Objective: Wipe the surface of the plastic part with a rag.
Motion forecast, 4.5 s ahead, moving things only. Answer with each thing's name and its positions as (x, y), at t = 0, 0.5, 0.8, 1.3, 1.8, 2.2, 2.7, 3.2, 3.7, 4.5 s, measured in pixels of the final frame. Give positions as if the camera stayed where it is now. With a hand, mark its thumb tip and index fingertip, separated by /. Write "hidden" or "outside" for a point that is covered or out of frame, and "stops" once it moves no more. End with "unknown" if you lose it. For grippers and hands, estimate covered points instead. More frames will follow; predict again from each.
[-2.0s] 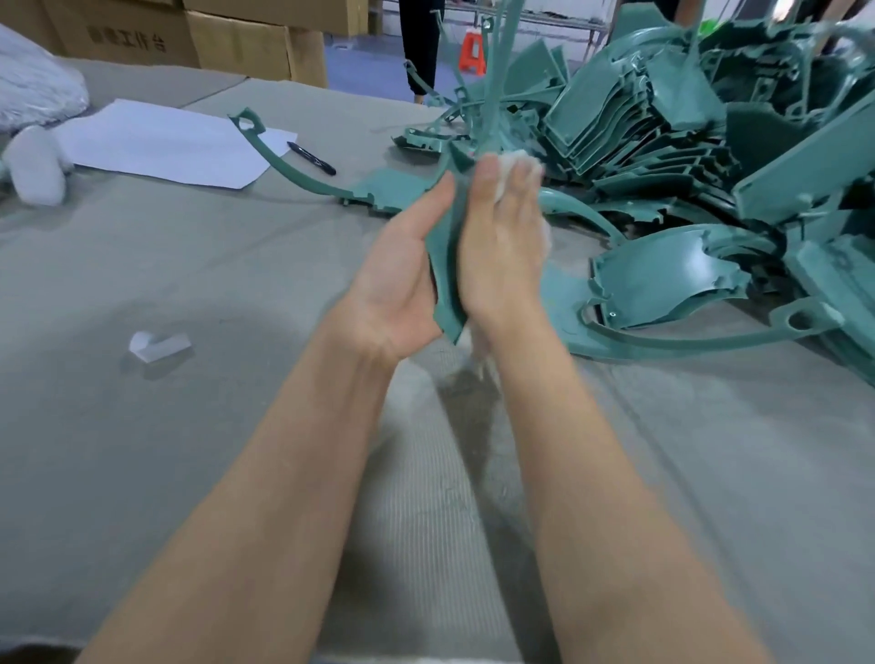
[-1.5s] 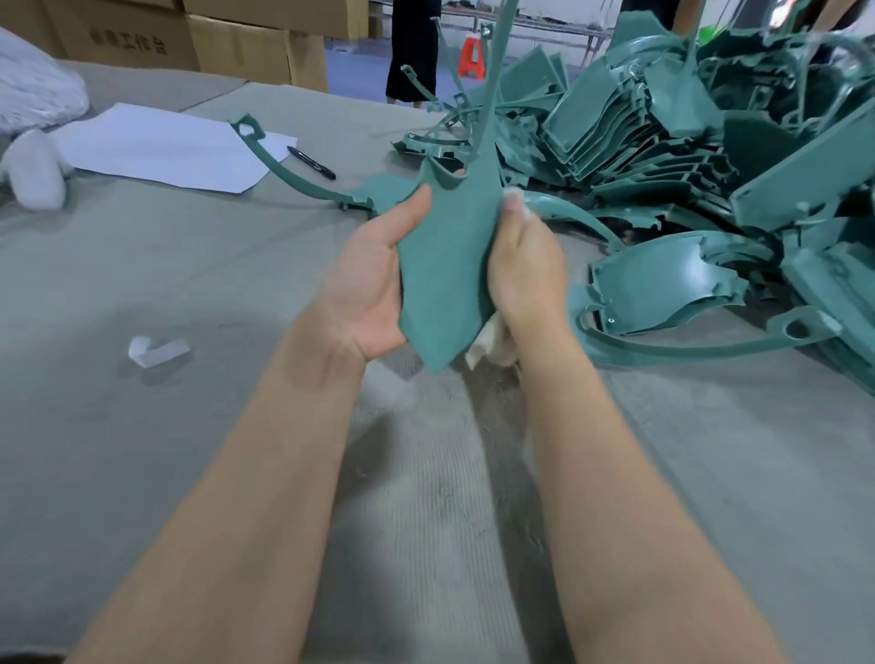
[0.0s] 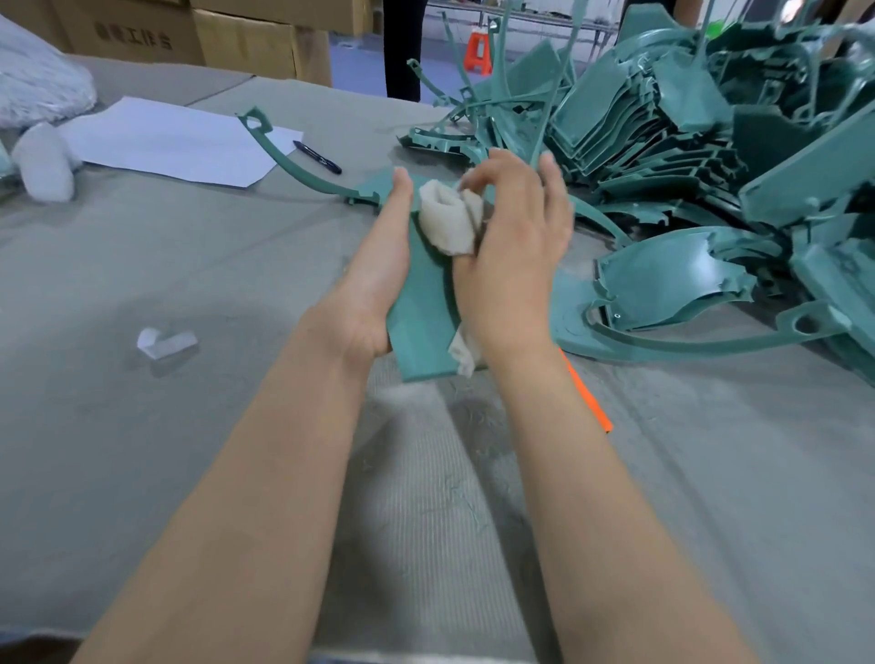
green plastic panel with curved arm: (429, 290) (462, 306) (414, 320) (431, 316) (439, 327) (469, 301) (450, 310) (457, 282) (449, 255) (480, 279)
off-white rag: (450, 219) (516, 213) (388, 203) (471, 367) (461, 212) (547, 217) (478, 205) (512, 212) (501, 163) (559, 179)
left hand: (412, 172)/(494, 219) (451, 197)/(511, 256) (402, 196)/(454, 199) (426, 169)/(497, 230) (504, 216)/(519, 252) (479, 217)/(504, 265) (476, 210)/(499, 258) (453, 186)/(498, 237) (437, 181)/(480, 194) (470, 211)/(507, 233)
right hand: (477, 227)/(469, 177) (545, 203)/(554, 188) (397, 203)/(382, 192) (441, 202)/(433, 214) (490, 183)/(481, 232) (595, 161)/(558, 183) (488, 206)/(496, 246) (520, 193)/(530, 202) (479, 212)/(504, 172) (565, 190)/(549, 182)

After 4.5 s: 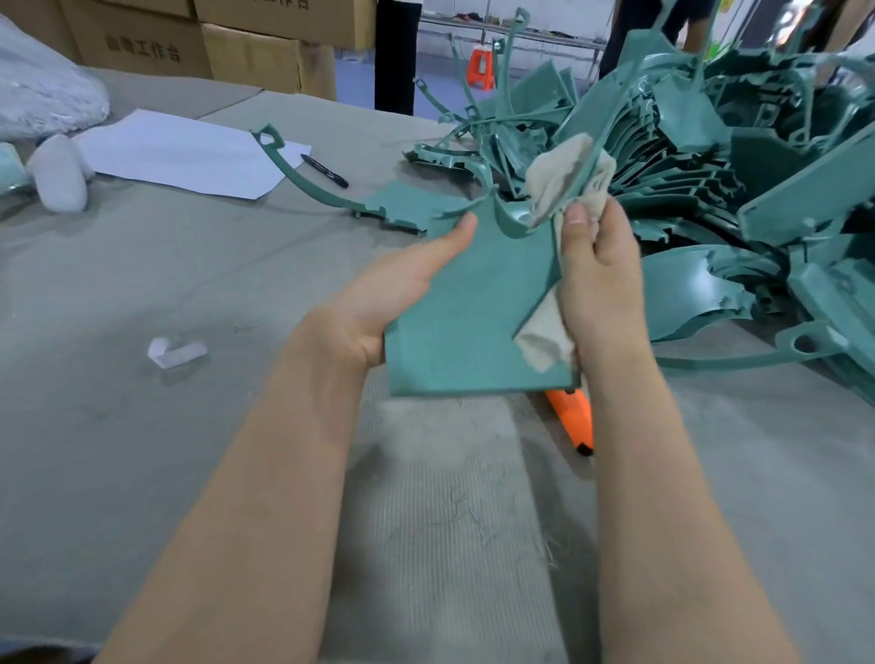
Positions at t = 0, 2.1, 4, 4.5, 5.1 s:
green plastic panel with curved arm: (485, 294) (431, 285) (407, 268) (405, 247) (358, 202)
off-white rag: (563, 199) (612, 276) (596, 295) (603, 282) (670, 245)
left hand: (477, 229)/(512, 250) (405, 275)/(408, 264) (385, 258)/(393, 245) (382, 235)/(388, 224) (355, 206)/(352, 190)
right hand: (568, 209)/(553, 201) (654, 239)/(676, 210) (650, 226)/(612, 234) (649, 234)/(642, 236) (774, 224)/(728, 218)

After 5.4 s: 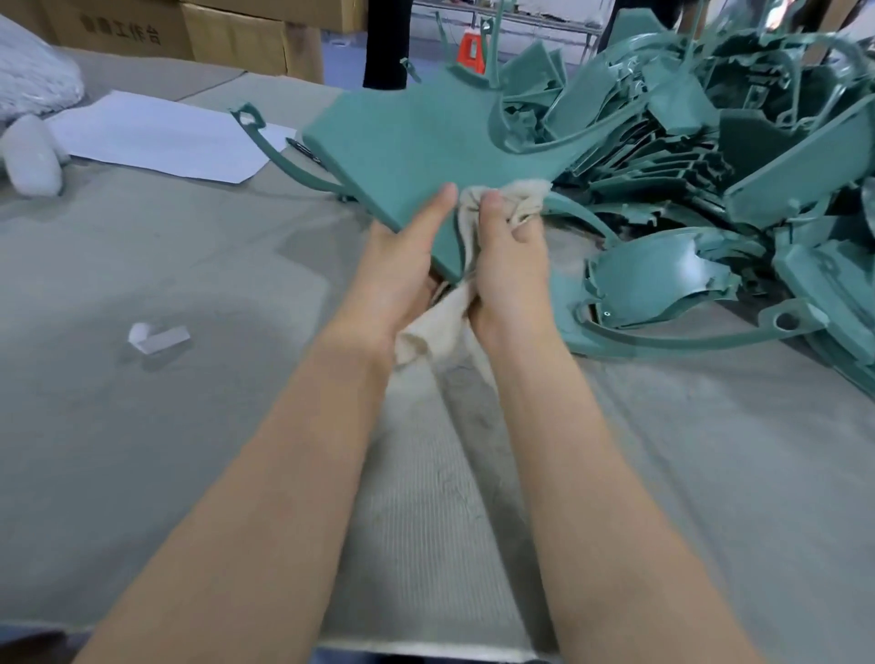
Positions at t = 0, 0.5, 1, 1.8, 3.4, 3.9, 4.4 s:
green plastic panel with curved arm: (417, 153) (473, 269) (371, 148) (477, 225) (442, 219) (442, 223) (440, 227)
off-white rag: (468, 267) (559, 312) (371, 210) (535, 303) (525, 225) (459, 153) (538, 233)
left hand: (455, 205)/(465, 192) (465, 225)/(487, 239) (351, 155)/(415, 175) (452, 198)/(466, 192) (423, 196)/(440, 178) unknown
right hand: (487, 200)/(477, 204) (539, 189)/(527, 242) (372, 229)/(367, 187) (583, 225)/(544, 232) (551, 176)/(560, 150) (410, 183)/(442, 139) (472, 203)/(474, 156)

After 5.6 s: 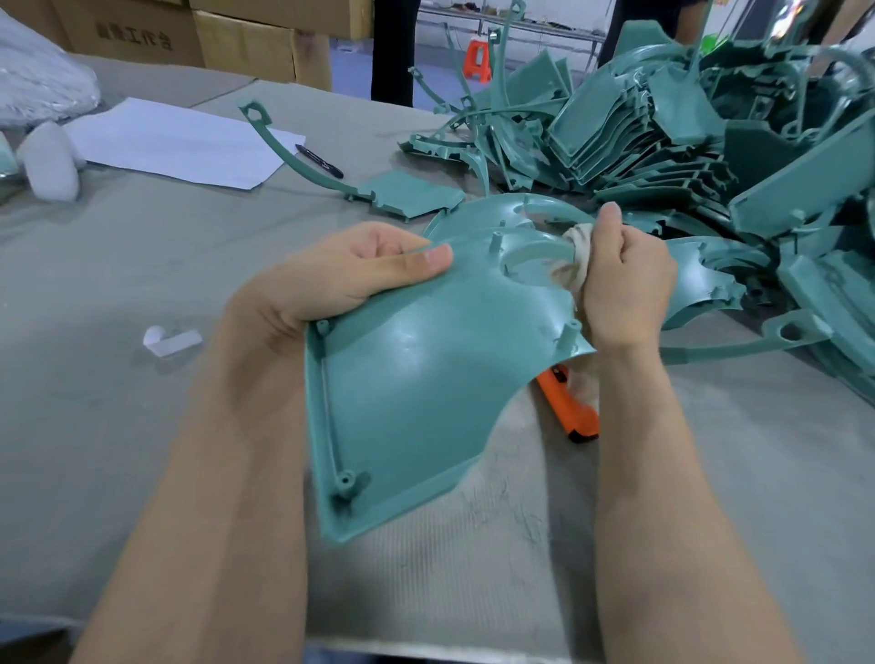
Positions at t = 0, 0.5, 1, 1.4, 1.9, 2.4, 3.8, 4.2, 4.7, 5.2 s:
green plastic panel with curved arm: (431, 363) (431, 329) (465, 209) (423, 196) (444, 197) (457, 217) (605, 139) (469, 173) (468, 264) (476, 232)
off-white rag: (577, 267) (623, 294) (509, 304) (484, 238) (484, 305) (507, 356) (440, 228) (387, 233) (379, 227) (452, 310)
left hand: (454, 263)/(474, 317) (432, 237)/(459, 276) (397, 165)/(449, 189) (366, 155)/(427, 155) (382, 155)/(436, 164) (399, 151)/(431, 168) (413, 199)/(436, 202) (358, 160)/(383, 193) (376, 163)/(381, 224) (430, 186)/(481, 196)
right hand: (608, 203)/(608, 272) (698, 247)/(660, 262) (400, 246)/(406, 181) (483, 235)/(481, 230) (512, 232)/(518, 242) (544, 208)/(519, 242) (551, 180)/(544, 172) (450, 236)/(454, 227) (499, 202)/(495, 223) (519, 202)/(536, 248)

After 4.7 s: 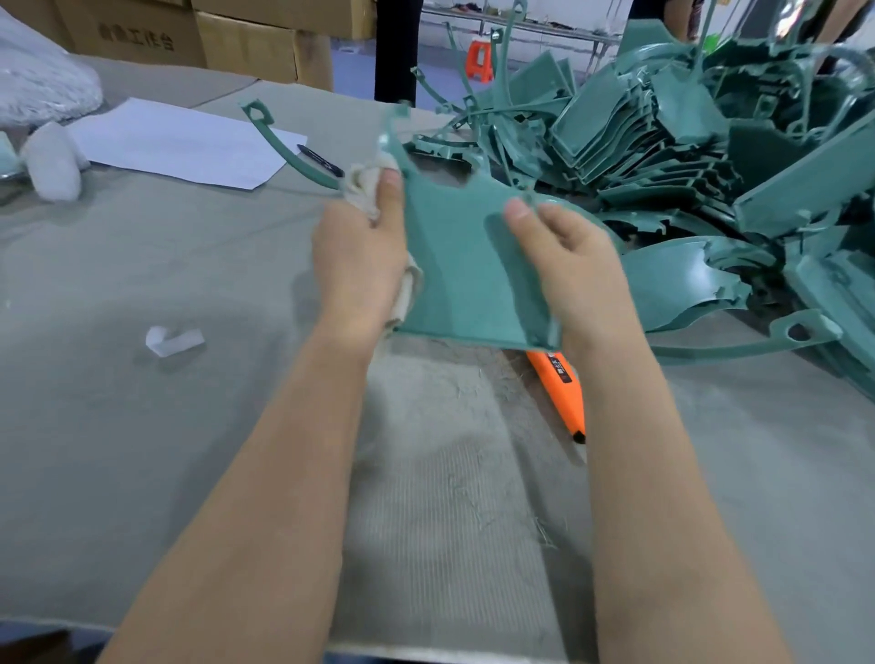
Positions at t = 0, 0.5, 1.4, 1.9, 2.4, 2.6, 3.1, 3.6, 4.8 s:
green plastic panel with curved arm: (472, 263) (480, 231) (519, 234) (501, 250) (543, 228) (534, 228) (529, 223) (522, 211) (577, 189)
off-white rag: (383, 226) (455, 309) (441, 219) (440, 274) (452, 305) (455, 296) (449, 315) (453, 299) (485, 261)
left hand: (380, 161)/(385, 223) (434, 184)/(485, 195) (373, 174)/(445, 170) (433, 193)/(430, 258) (469, 251)/(481, 256) (452, 229)/(446, 268) (432, 263)/(437, 282) (451, 244)/(455, 247) (497, 240)/(501, 254)
right hand: (503, 201)/(499, 221) (524, 200)/(541, 247) (562, 202)/(581, 241) (528, 206)/(562, 226) (591, 201)/(621, 237) (579, 203)/(604, 236) (573, 193)/(600, 226) (582, 193)/(589, 246) (623, 193)/(611, 196)

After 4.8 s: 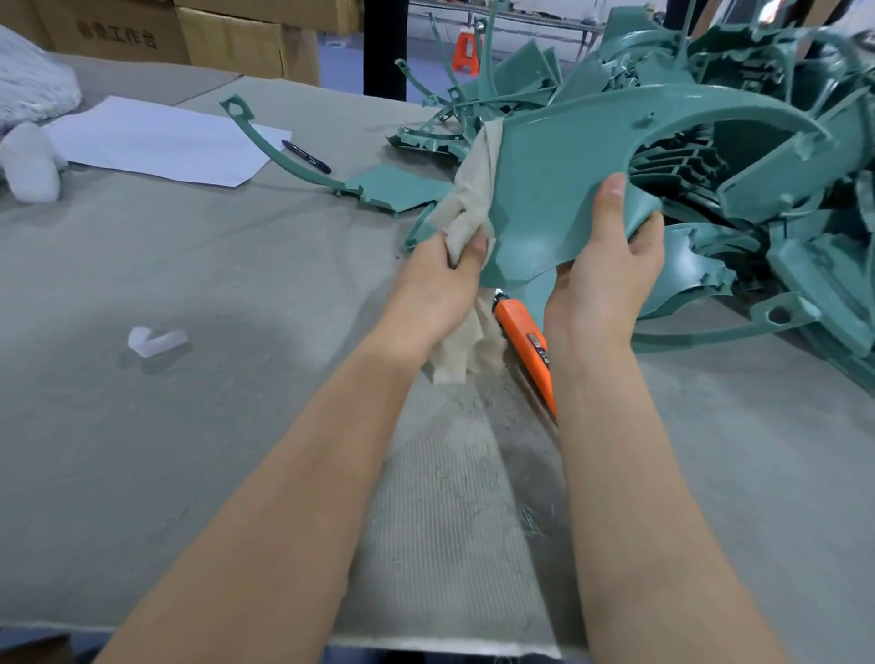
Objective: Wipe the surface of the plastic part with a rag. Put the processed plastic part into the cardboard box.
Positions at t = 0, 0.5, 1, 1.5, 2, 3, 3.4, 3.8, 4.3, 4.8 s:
green plastic panel with curved arm: (558, 178) (551, 181) (600, 170) (581, 159) (546, 125) (515, 155) outside hidden hidden hidden
off-white rag: (469, 253) (468, 281) (458, 259) (498, 261) (472, 234) (386, 208) outside hidden hidden outside
left hand: (481, 231)/(485, 246) (447, 190)/(474, 236) (454, 210)/(479, 226) (480, 262)/(493, 247) (471, 243)/(488, 234) (380, 195)/(389, 173) outside unknown
right hand: (603, 181)/(593, 185) (612, 183)/(606, 179) (653, 190)/(645, 187) (631, 177)/(621, 172) (592, 165)/(580, 159) (571, 165)/(554, 153) outside/(28, 163) unknown

